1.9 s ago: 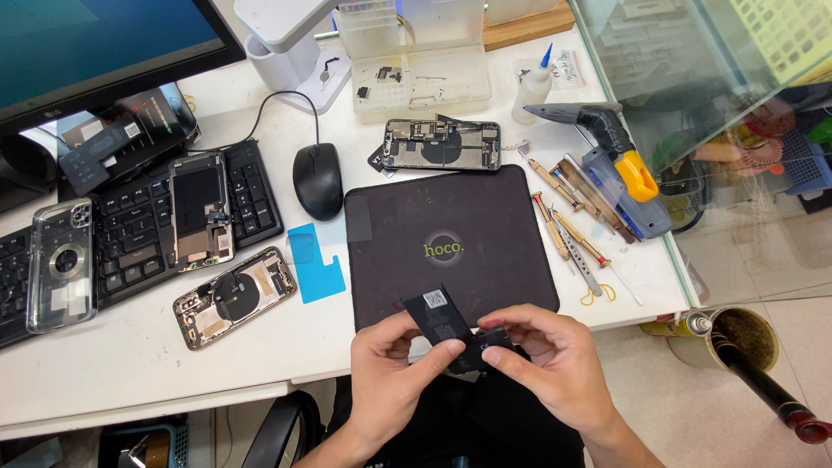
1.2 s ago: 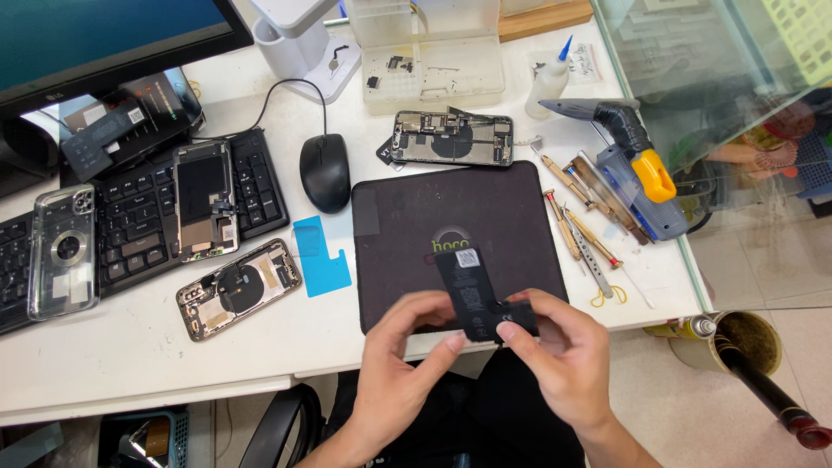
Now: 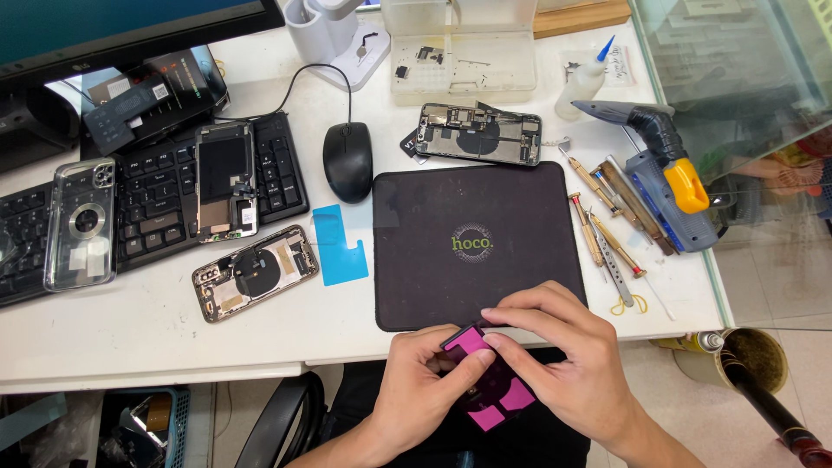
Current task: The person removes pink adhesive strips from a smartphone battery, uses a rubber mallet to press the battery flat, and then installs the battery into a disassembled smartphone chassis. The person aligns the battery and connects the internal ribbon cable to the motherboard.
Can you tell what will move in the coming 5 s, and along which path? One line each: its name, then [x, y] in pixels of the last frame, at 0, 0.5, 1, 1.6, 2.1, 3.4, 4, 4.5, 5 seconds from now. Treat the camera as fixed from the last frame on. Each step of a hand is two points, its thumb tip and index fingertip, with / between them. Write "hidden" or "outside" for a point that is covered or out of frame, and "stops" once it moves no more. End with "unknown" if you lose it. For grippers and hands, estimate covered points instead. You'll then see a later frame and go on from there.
black L-shaped smartphone battery: [489, 377] [490, 378] [493, 379] [493, 380] [498, 390] [496, 390] [495, 392] [490, 380] [487, 350]
pink adhesive backing film: [489, 380] [490, 380] [493, 381] [495, 384] [500, 395] [501, 405] [497, 402] [488, 392] [491, 375]
left hand: [487, 355]/[491, 355] [494, 357]/[499, 354] [494, 359]/[497, 361] [494, 363]/[501, 360] [496, 381]/[502, 370] [497, 385]/[506, 373] [498, 373]/[508, 369] [492, 377]/[498, 348] [490, 367]/[484, 316]
right hand: [492, 339]/[491, 311] [496, 345]/[495, 325] [497, 354]/[493, 333] [501, 357]/[489, 340] [500, 367]/[495, 347] [501, 380]/[499, 366] [510, 374]/[513, 360] [510, 348]/[515, 337] [518, 370]/[523, 358]

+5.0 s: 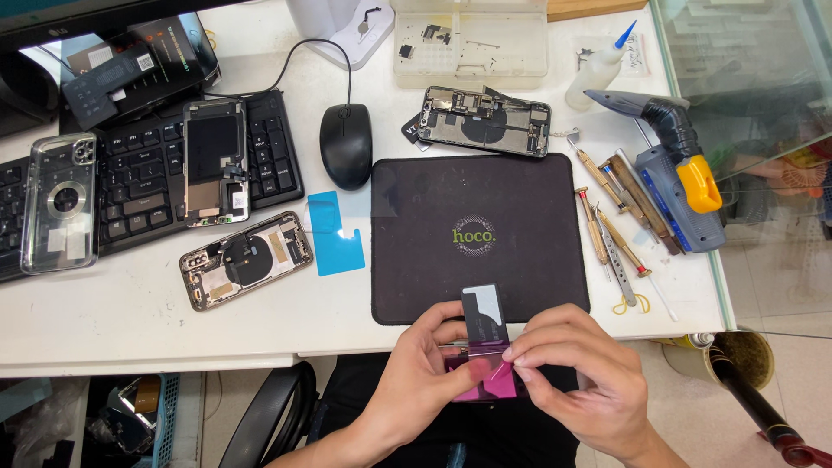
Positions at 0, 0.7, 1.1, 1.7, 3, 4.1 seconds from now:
black L-shaped smartphone battery: [485, 348] [477, 330] [474, 327] [474, 326] [490, 333] [481, 282]
pink adhesive backing film: [489, 374] [483, 385] [481, 388] [483, 390] [486, 365] [470, 304]
left hand: [487, 366]/[483, 313] [472, 326]/[474, 296] [467, 321]/[469, 295] [469, 321]/[471, 293] [462, 367]/[478, 288] [454, 302]/[460, 261]
right hand: [516, 369]/[522, 358] [514, 413]/[521, 406] [508, 423]/[519, 419] [514, 432]/[525, 424] [516, 368]/[515, 351] [497, 304]/[491, 284]

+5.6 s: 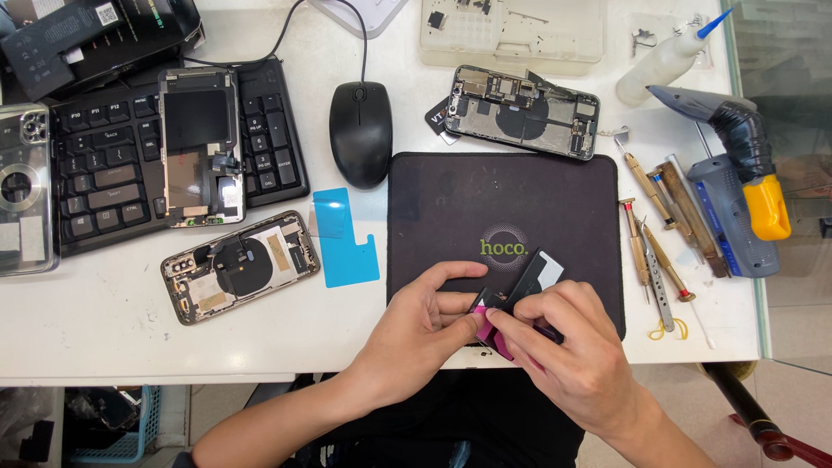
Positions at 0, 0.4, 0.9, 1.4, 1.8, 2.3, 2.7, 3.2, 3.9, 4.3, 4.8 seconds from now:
left hand: [482, 321]/[486, 272] [482, 327]/[487, 270] [483, 326]/[492, 280] [481, 321]/[493, 286] [479, 323]/[492, 284] [478, 322]/[492, 281] [483, 319]/[496, 284] [478, 309]/[487, 267] [483, 305]/[486, 288] [486, 308]/[480, 262] [483, 306]/[478, 252]
right hand: [501, 340]/[493, 313] [501, 346]/[491, 319] [499, 340]/[500, 325] [495, 325]/[485, 303] [489, 333]/[488, 313] [493, 334]/[487, 313] [499, 324]/[494, 307] [497, 324]/[490, 301] [504, 305]/[500, 291] [506, 304]/[502, 290] [502, 312]/[495, 296]

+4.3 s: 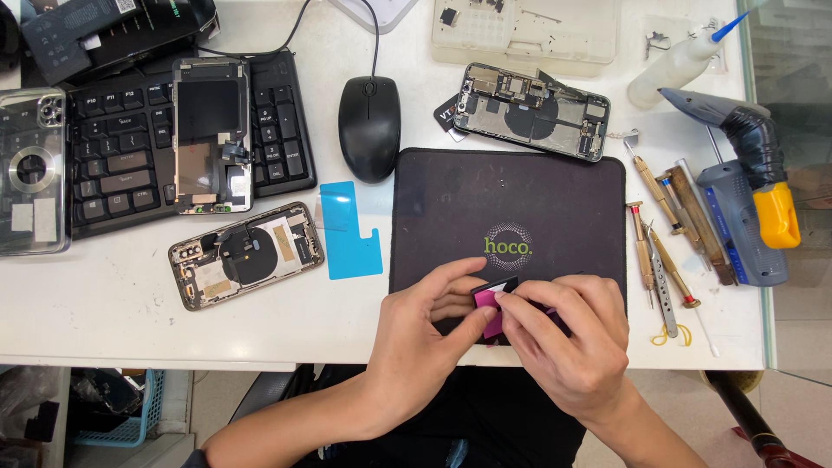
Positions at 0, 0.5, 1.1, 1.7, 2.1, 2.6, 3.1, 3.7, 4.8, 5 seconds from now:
pink adhesive backing film: [491, 316] [496, 318] [495, 318] [493, 314] [492, 313] [490, 305] [492, 305] [486, 304] [496, 298] [497, 298]
left hand: [488, 308]/[484, 262] [486, 306]/[482, 253] [487, 308]/[479, 250] [486, 301]/[482, 245] [482, 299]/[481, 248] [486, 292]/[488, 247] [488, 298]/[487, 242] [484, 284]/[486, 244] [490, 299]/[489, 249] [490, 294]/[487, 247]
right hand: [508, 305]/[505, 291] [504, 313]/[498, 297] [513, 312]/[503, 295] [501, 295]/[495, 275] [505, 297]/[498, 283] [511, 295]/[506, 280] [511, 299]/[502, 284] [510, 294]/[502, 281] [521, 283]/[513, 274] [518, 286]/[512, 278]

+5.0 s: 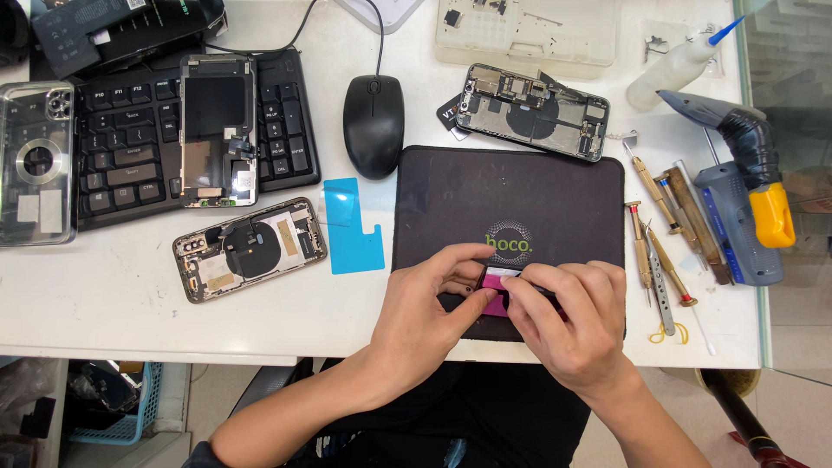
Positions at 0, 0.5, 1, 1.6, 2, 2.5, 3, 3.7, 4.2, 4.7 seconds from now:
left hand: [490, 291]/[488, 245] [488, 289]/[481, 227] [489, 295]/[483, 226] [491, 294]/[485, 223] [484, 297]/[486, 226] [481, 300]/[486, 228] [492, 294]/[487, 224] [489, 286]/[459, 197] [491, 297]/[465, 204] [486, 303]/[485, 230]
right hand: [518, 284]/[512, 275] [501, 293]/[497, 276] [507, 298]/[503, 283] [515, 309]/[505, 296] [512, 312]/[506, 298] [509, 327]/[501, 311] [511, 310]/[506, 298] [513, 302]/[510, 293] [514, 308]/[511, 296] [516, 314]/[515, 305]

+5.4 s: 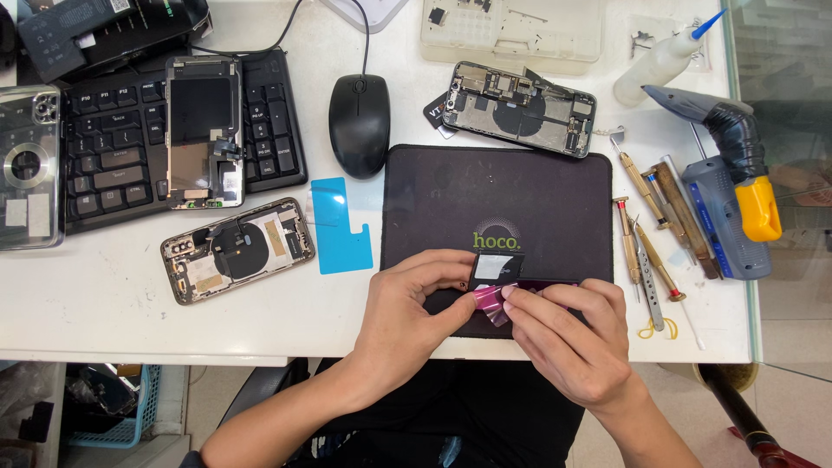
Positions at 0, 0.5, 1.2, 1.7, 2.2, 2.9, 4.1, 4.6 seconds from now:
black L-shaped smartphone battery: [504, 279] [509, 289] [505, 273] [499, 261] [500, 258] [503, 263] [503, 286] [500, 289]
pink adhesive backing film: [494, 302] [496, 306] [477, 285] [478, 273] [478, 270] [489, 282] [492, 307] [490, 308]
left hand: [475, 298]/[480, 272] [483, 306]/[484, 263] [483, 282]/[480, 257] [485, 280]/[486, 252] [480, 277]/[482, 252] [480, 270]/[481, 236] [501, 283]/[506, 273] [500, 284]/[505, 277]
right hand: [512, 313]/[510, 304] [515, 310]/[512, 302] [516, 302]/[497, 283] [504, 270]/[497, 256] [496, 281]/[494, 269] [500, 280]/[495, 268] [520, 277]/[518, 264] [511, 277]/[509, 264]

